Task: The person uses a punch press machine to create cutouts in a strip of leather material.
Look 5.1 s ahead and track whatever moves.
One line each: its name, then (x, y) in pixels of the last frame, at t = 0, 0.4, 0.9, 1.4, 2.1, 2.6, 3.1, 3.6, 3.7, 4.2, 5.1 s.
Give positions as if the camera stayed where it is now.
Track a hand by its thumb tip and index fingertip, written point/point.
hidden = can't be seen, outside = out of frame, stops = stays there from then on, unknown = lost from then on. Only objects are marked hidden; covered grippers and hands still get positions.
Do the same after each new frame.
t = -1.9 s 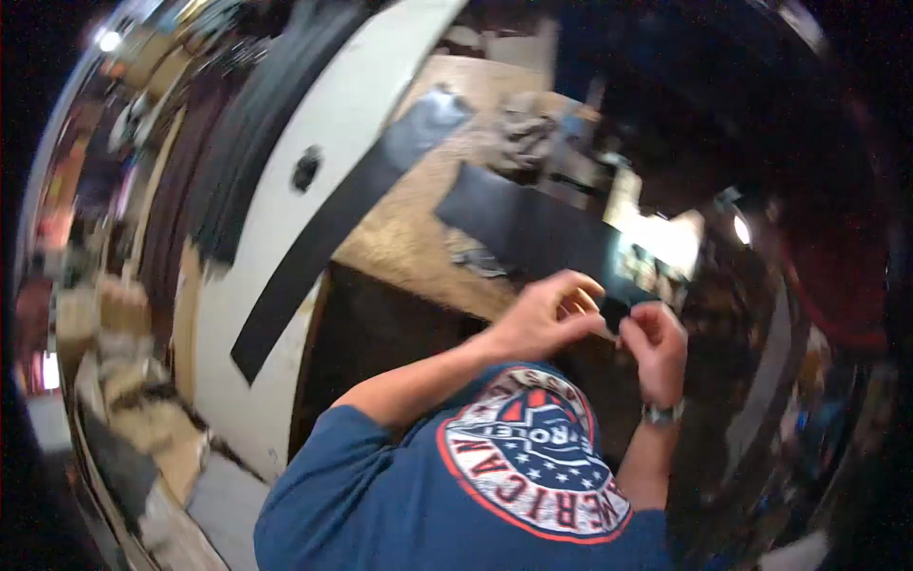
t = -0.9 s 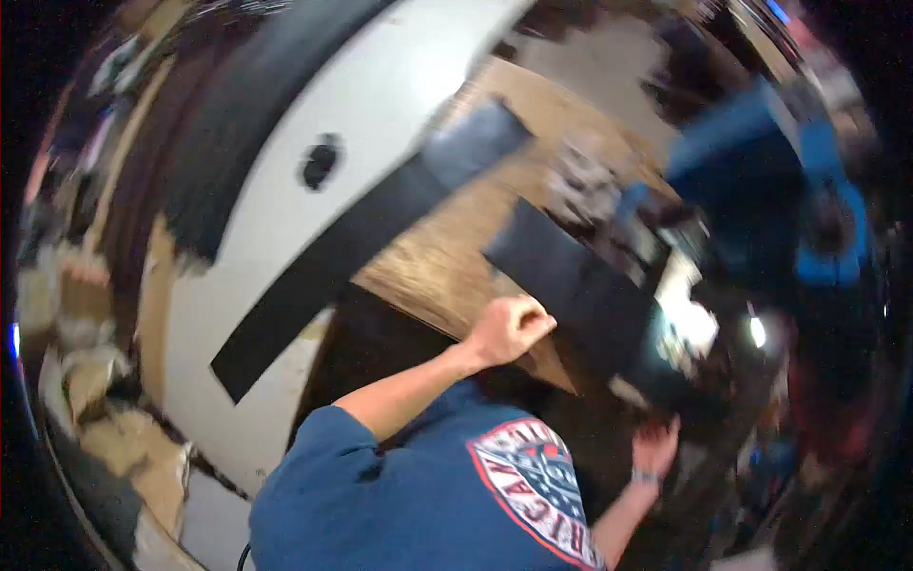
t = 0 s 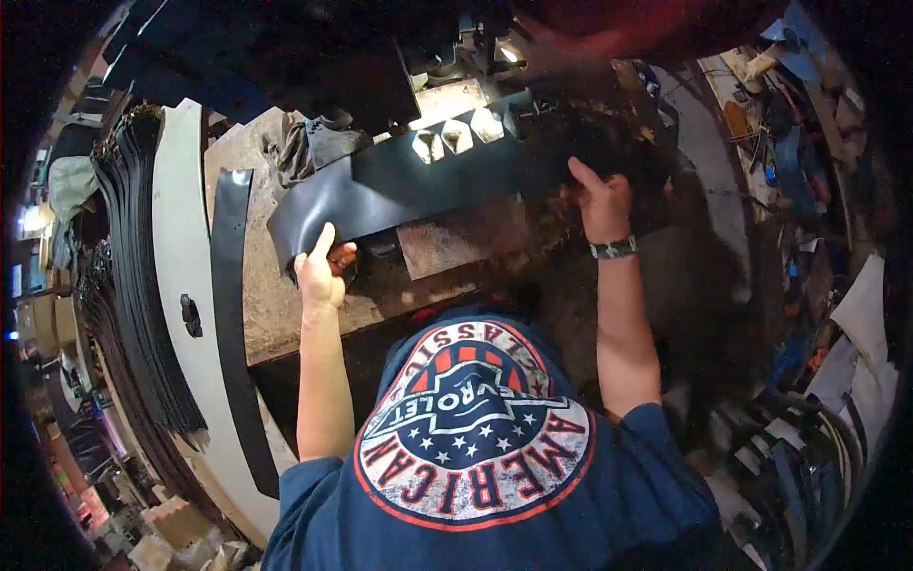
wide black leather strip with cutouts: (442, 174) (432, 158) (435, 153) (436, 153) (386, 169) (392, 170) (394, 170) (427, 160) (429, 160) (429, 160) (412, 166)
left hand: (326, 226)/(329, 228) (326, 202)/(324, 211) (331, 188)/(328, 198) (335, 187)/(331, 192) (329, 200)/(338, 215) (329, 202)/(329, 199) stops
right hand: (571, 168)/(570, 166) (520, 161)/(519, 166) (522, 158)/(521, 167) (525, 157)/(519, 168) (522, 155)/(518, 164) (527, 157)/(524, 166) (527, 158)/(523, 163) (520, 157)/(520, 171) (521, 158)/(520, 172) (537, 160)/(540, 172) (483, 132)/(491, 143)

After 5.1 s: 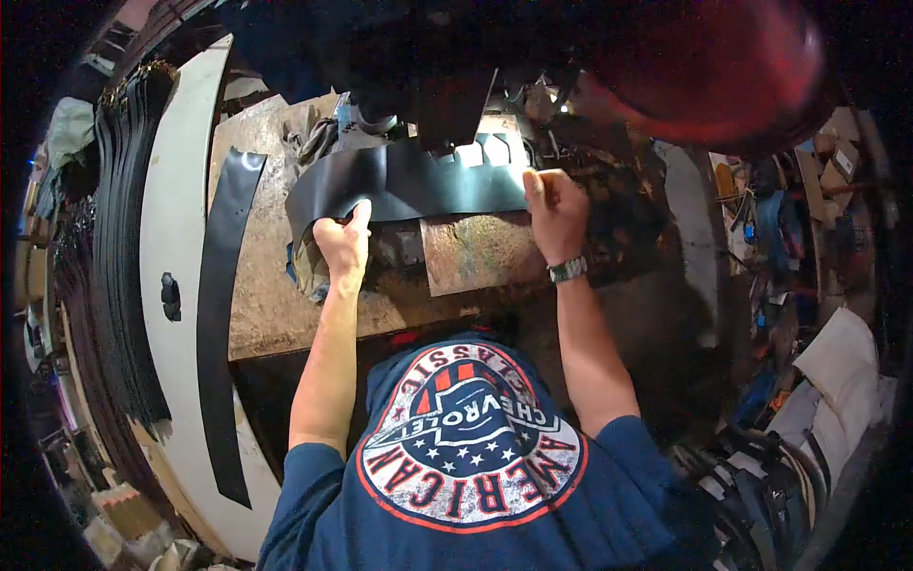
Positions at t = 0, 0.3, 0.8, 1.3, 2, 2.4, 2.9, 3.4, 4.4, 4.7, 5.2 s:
wide black leather strip with cutouts: (449, 187) (462, 235) (443, 249) (441, 253) (442, 253) (442, 251) (440, 255) (475, 241) (475, 241) (481, 239) (475, 258)
small black leather cutout piece: hidden hidden (443, 207) (442, 209) (441, 202) (424, 196) (327, 213) (344, 247) (155, 306) (166, 304) hidden
left hand: (364, 201)/(361, 203) (370, 257)/(364, 249) (407, 301)/(400, 313) (431, 220)/(424, 191) (431, 215)/(432, 185) (433, 203)/(426, 193) (318, 224)/(311, 202) (308, 268)/(328, 259) (163, 313)/(160, 306) (176, 318)/(167, 321) (229, 293)/(224, 288)
right hand: (529, 170)/(531, 182) (506, 219)/(513, 213) (452, 239)/(471, 210) (450, 227)/(468, 212) (455, 224)/(460, 194) (457, 220)/(463, 184) (456, 221)/(453, 196) (355, 259)/(351, 270) (281, 322)/(287, 316) (279, 321)/(272, 307) (299, 329)/(296, 309)

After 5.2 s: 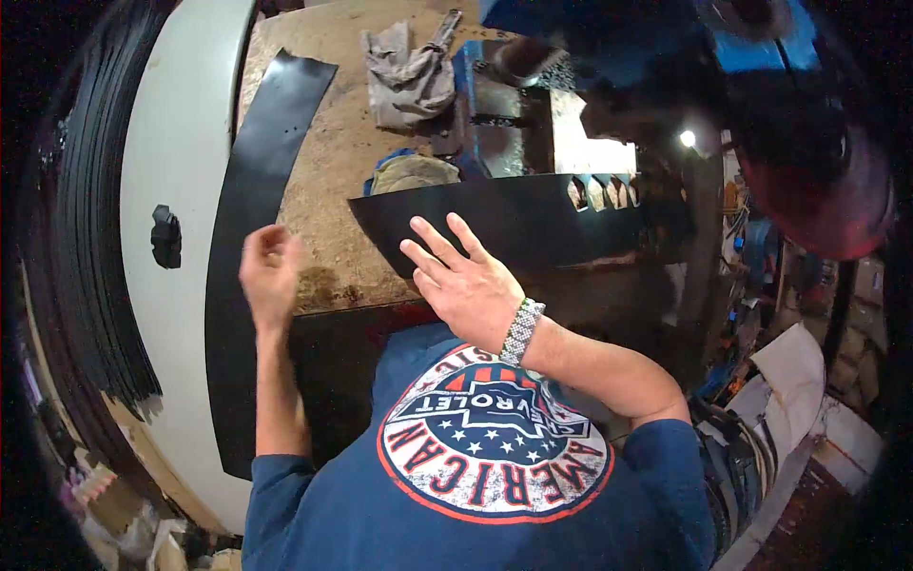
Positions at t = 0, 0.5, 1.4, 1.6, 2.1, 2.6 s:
wide black leather strip with cutouts: (542, 223) (505, 215) (504, 201) (495, 165) (514, 140) (509, 132)
left hand: (295, 239)/(284, 232) (512, 247)/(507, 235) (473, 179)/(456, 191) (494, 131)/(473, 141) (528, 105)/(496, 108) (508, 90)/(481, 101)
right hand: (440, 297)/(430, 271) (581, 318)/(581, 314) (664, 213)/(649, 220) (654, 221)/(645, 231) (675, 209)/(662, 209) (651, 194)/(638, 202)

